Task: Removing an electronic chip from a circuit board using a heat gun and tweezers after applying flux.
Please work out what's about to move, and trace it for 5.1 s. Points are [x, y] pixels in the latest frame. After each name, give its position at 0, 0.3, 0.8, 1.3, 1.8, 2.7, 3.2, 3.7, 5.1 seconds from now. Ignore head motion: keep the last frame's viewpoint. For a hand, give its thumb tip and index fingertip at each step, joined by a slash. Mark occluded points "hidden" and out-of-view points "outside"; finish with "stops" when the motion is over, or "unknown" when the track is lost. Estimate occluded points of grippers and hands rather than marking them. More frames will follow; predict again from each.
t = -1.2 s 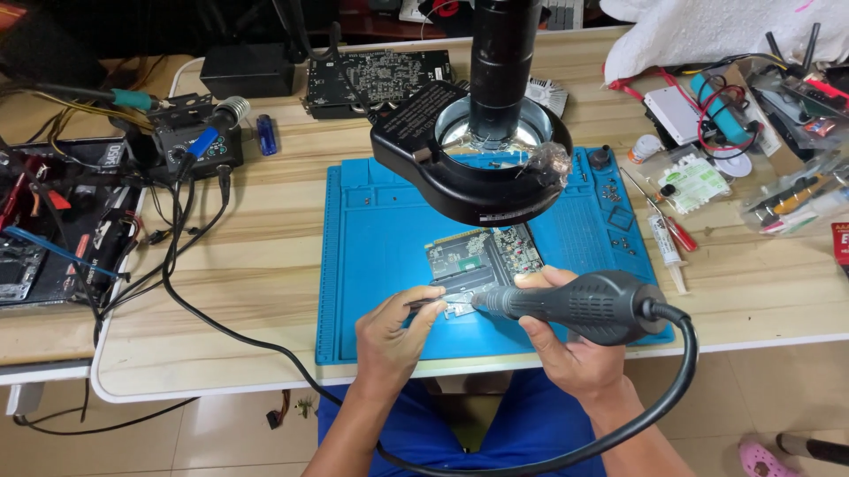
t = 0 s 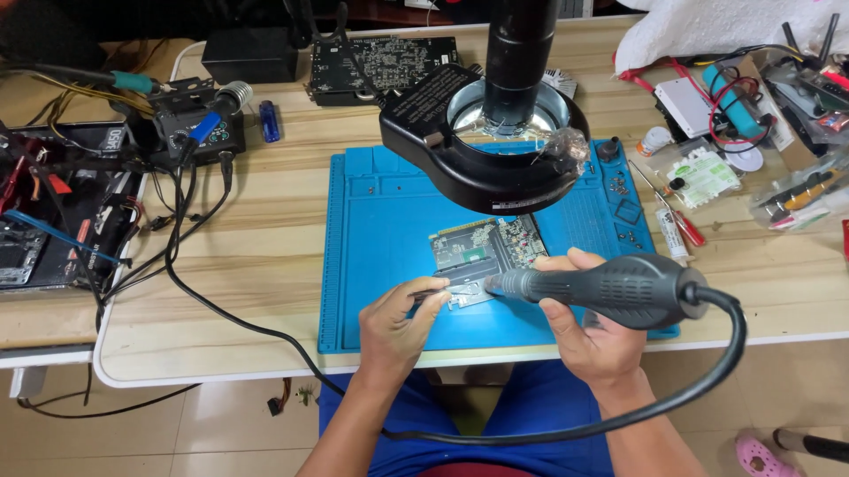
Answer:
black hot air gun: [604, 290] [600, 289] [589, 301] [591, 297] [599, 301] [596, 301] [600, 303] [592, 305] [592, 300]
right hand: [543, 303]/[571, 253] [541, 304]/[570, 253] [531, 312]/[563, 259] [538, 313]/[557, 267] [541, 311]/[563, 266] [539, 314]/[563, 269] [541, 310]/[561, 265] [538, 314]/[548, 271] [538, 314]/[554, 265]

